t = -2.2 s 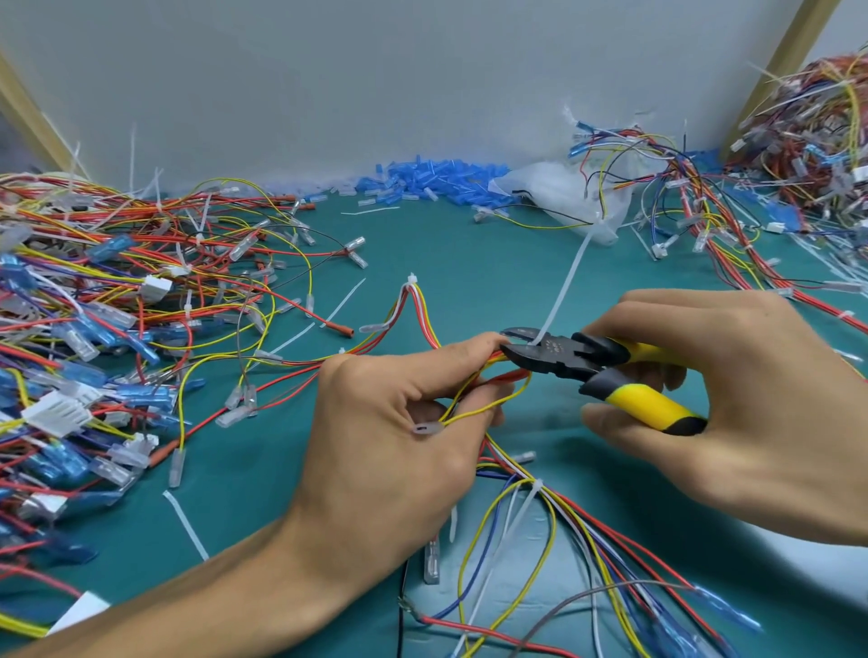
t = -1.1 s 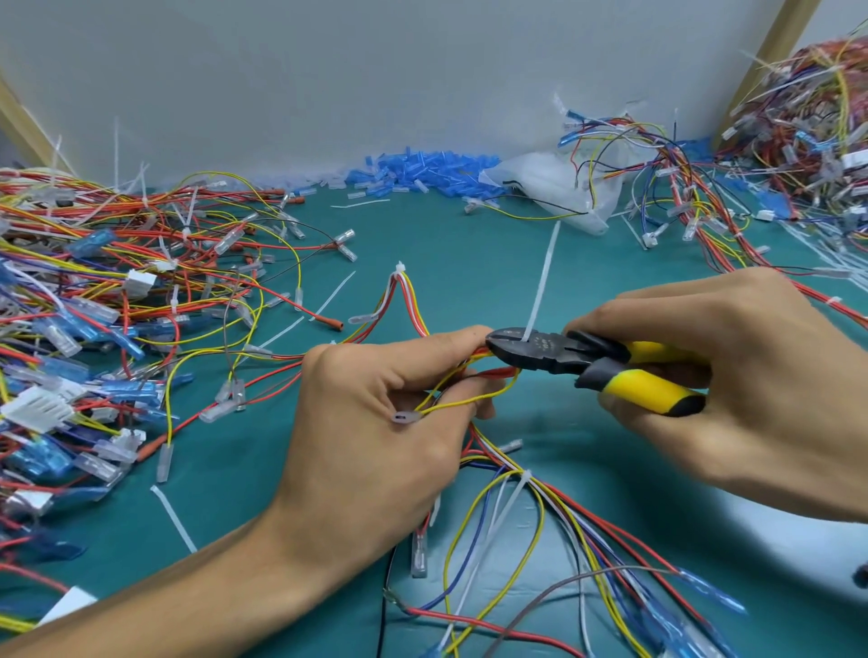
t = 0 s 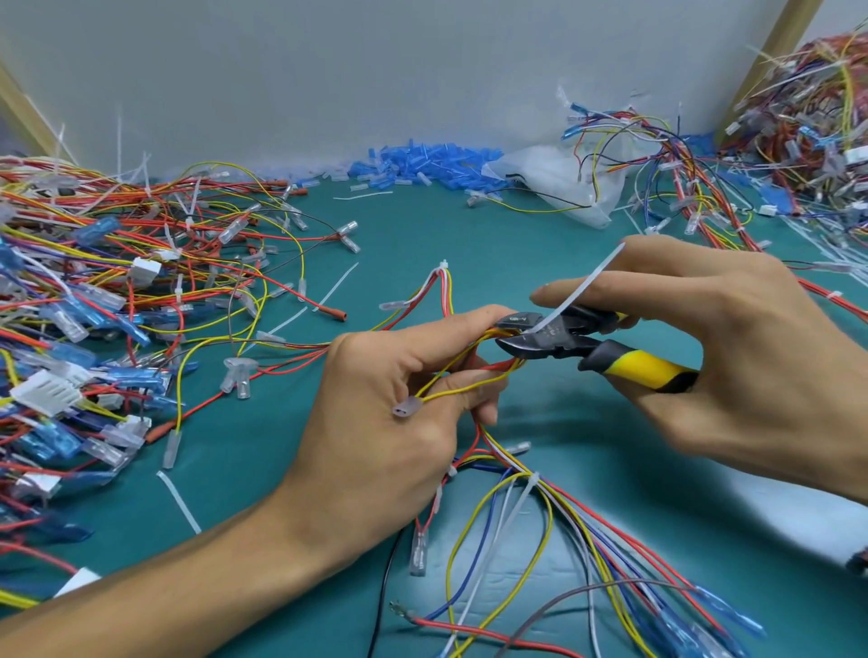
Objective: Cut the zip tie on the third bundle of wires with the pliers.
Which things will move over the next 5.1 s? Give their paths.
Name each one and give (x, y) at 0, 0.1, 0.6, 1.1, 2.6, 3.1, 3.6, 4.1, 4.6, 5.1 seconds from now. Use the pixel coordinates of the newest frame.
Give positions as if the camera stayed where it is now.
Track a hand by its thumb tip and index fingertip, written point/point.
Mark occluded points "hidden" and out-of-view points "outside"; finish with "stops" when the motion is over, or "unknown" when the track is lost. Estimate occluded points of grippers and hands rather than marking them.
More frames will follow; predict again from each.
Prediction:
multicolored zip-tied wire bundle: (477, 417) (477, 418) (475, 423) (481, 411) (482, 417) (456, 356) (480, 340) (490, 366) (484, 348) (485, 343)
left hand: (482, 370)/(530, 332) (480, 372)/(529, 345) (474, 378)/(541, 344) (498, 369)/(506, 358) (502, 360)/(495, 358) (448, 302)/(423, 306) (440, 343)/(439, 290) (483, 369)/(469, 314) (482, 340)/(454, 302) (475, 333)/(446, 317)
right hand: (596, 356)/(543, 306) (596, 356)/(545, 312) (589, 348)/(546, 320) (614, 359)/(558, 333) (584, 388)/(583, 383) (568, 368)/(592, 366) (573, 372)/(581, 356) (593, 388)/(569, 364) (593, 381)/(582, 364) (585, 371)/(610, 374)

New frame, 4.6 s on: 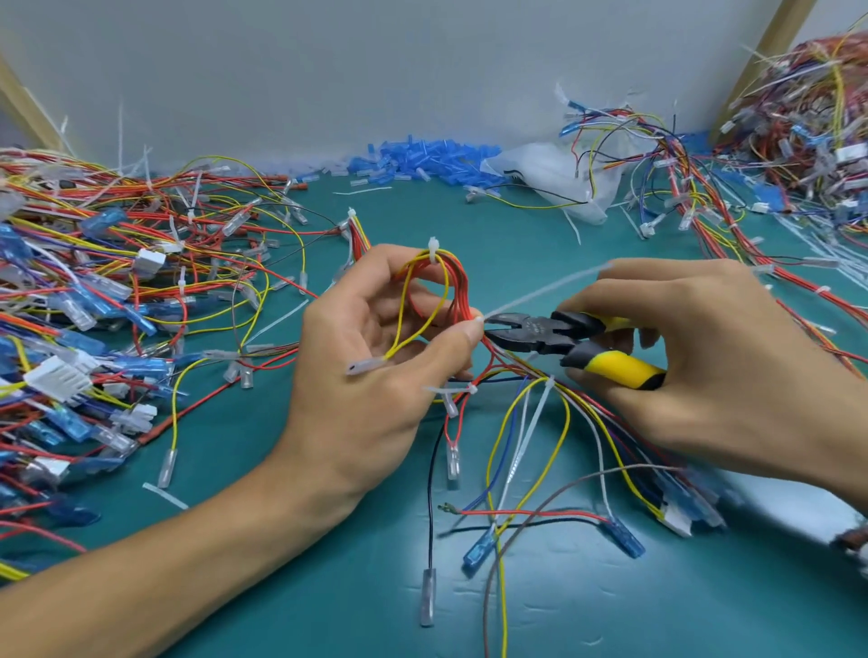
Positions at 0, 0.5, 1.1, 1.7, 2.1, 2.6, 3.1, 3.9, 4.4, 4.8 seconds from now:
yellow and black cutting pliers: (583, 343) (595, 333) (590, 332) (587, 328) (587, 327) (588, 335) (583, 345) (590, 318) (595, 315) (599, 325)
multicolored zip-tied wire bundle: (483, 338) (484, 333) (487, 336) (497, 334) (499, 328) (504, 327) (498, 345) (530, 344) (529, 334) (535, 336)
left hand: (481, 330)/(454, 293) (474, 323)/(446, 307) (477, 324)/(454, 311) (483, 339)/(482, 321) (485, 329)/(477, 311) (488, 329)/(480, 305) (486, 296)/(468, 320) (469, 335)/(532, 344) (500, 325)/(536, 361) (514, 330)/(532, 370)
right hand: (589, 371)/(578, 355) (581, 361)/(604, 364) (576, 355)/(593, 356) (561, 367)/(564, 358) (550, 365)/(562, 356) (567, 359)/(586, 357) (595, 365)/(594, 375) (585, 347)/(583, 348) (576, 355)/(571, 346) (590, 348)/(609, 351)

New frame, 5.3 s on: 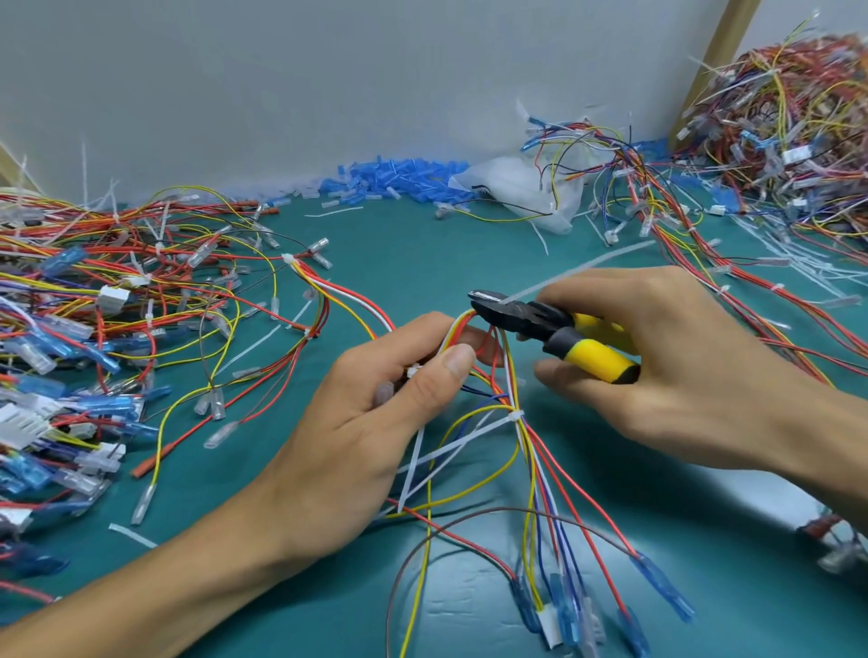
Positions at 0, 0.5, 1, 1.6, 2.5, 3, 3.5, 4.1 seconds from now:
yellow and black cutting pliers: (564, 335) (566, 340) (570, 344) (559, 344) (567, 359) (562, 347) stops
left hand: (468, 351)/(508, 370) (457, 351)/(507, 363) (465, 348)/(512, 372) (464, 347)/(506, 371) (459, 339)/(501, 359) (461, 343)/(504, 361) (459, 339)/(493, 362) (459, 333)/(503, 358)
right hand: (540, 366)/(556, 359) (552, 373)/(573, 372) (561, 376)/(582, 376) (550, 368)/(560, 369) (554, 419)/(534, 403) (546, 379)/(550, 368) (543, 387)/(553, 381) (546, 384)/(565, 395)

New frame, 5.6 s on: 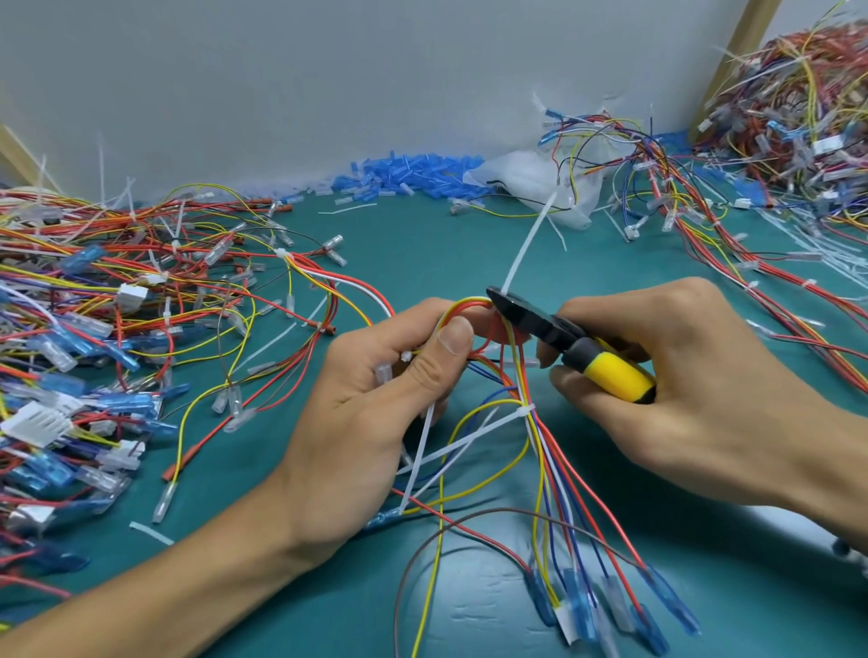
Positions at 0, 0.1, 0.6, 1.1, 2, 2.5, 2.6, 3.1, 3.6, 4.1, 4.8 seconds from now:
yellow and black cutting pliers: (578, 349) (578, 348) (595, 341) (597, 319) (574, 353) (569, 362) (569, 370) (572, 363) (604, 316) (581, 339) (588, 354)
multicolored zip-tied wire bundle: (513, 346) (512, 346) (512, 342) (483, 322) (483, 336) (490, 346) (491, 347) (506, 366) (533, 318) (526, 346) (503, 353)
left hand: (465, 323)/(513, 329) (467, 325)/(513, 333) (467, 324)/(519, 335) (438, 350)/(477, 312) (482, 366)/(468, 291) (493, 375)/(485, 298) (492, 379)/(491, 297) (489, 373)/(495, 312) (489, 331)/(493, 289) (491, 330)/(478, 341) (470, 343)/(456, 348)
right hand: (567, 372)/(582, 381) (569, 367)/(589, 384) (559, 381)/(606, 389) (567, 345)/(587, 341) (567, 352)/(568, 315) (580, 384)/(573, 345) (579, 396)/(580, 369) (571, 392)/(601, 392) (601, 356)/(609, 355) (575, 371)/(599, 376) (571, 381)/(593, 378)

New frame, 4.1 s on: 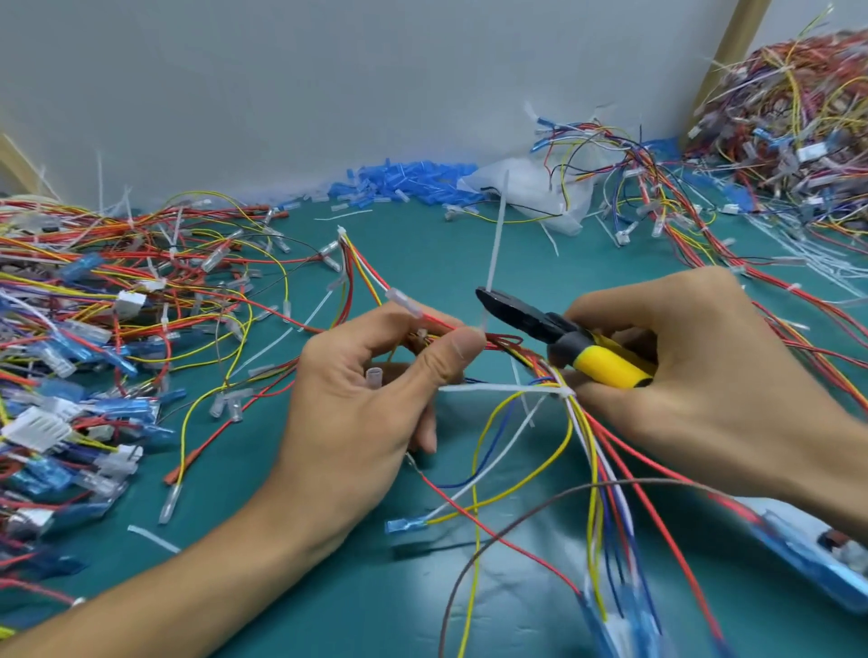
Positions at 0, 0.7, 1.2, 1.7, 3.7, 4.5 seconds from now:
yellow and black cutting pliers: (570, 343) (577, 357) (575, 366) (578, 364) (584, 372) (584, 372)
multicolored zip-tied wire bundle: (515, 350) (493, 358) (491, 361) (495, 360) (496, 366) (499, 366)
left hand: (481, 335)/(470, 346) (460, 347)/(448, 353) (453, 346)/(444, 348) (444, 335)/(438, 353) (449, 330)/(434, 353) (453, 330)/(442, 354)
right hand: (564, 375)/(588, 379) (560, 384)/(583, 381) (561, 390)/(591, 390) (566, 388)/(595, 387) (585, 404)/(591, 401) (581, 397)/(597, 396)

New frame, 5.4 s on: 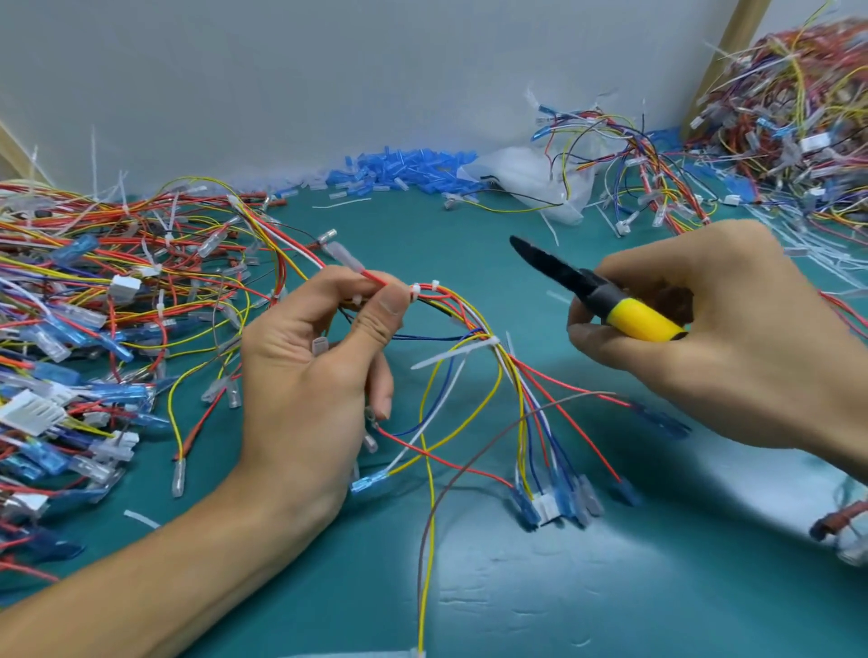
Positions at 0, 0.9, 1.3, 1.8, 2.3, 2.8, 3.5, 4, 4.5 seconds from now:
yellow and black cutting pliers: (604, 297) (593, 320) (585, 343) (581, 358) (621, 342) (615, 295) (574, 341) (567, 345) (560, 357)
multicolored zip-tied wire bundle: (458, 309) (460, 278) (457, 284) (453, 293) (463, 259) (479, 216) (453, 294) (452, 303) (443, 324)
left hand: (394, 287)/(390, 305) (431, 301)/(360, 231) (474, 337)/(415, 218) (495, 372)/(421, 244) (446, 326)/(382, 215) (403, 311)/(406, 355) (440, 303)/(476, 291) (460, 336)/(482, 294) (459, 331)/(474, 340)
right hand: (586, 328)/(609, 331) (602, 358)/(615, 372) (594, 398)/(581, 398) (572, 406)/(570, 408) (610, 461)/(664, 428) (578, 353)/(594, 363) (560, 380)/(553, 365) (566, 361)/(570, 373) (567, 375)/(530, 364)

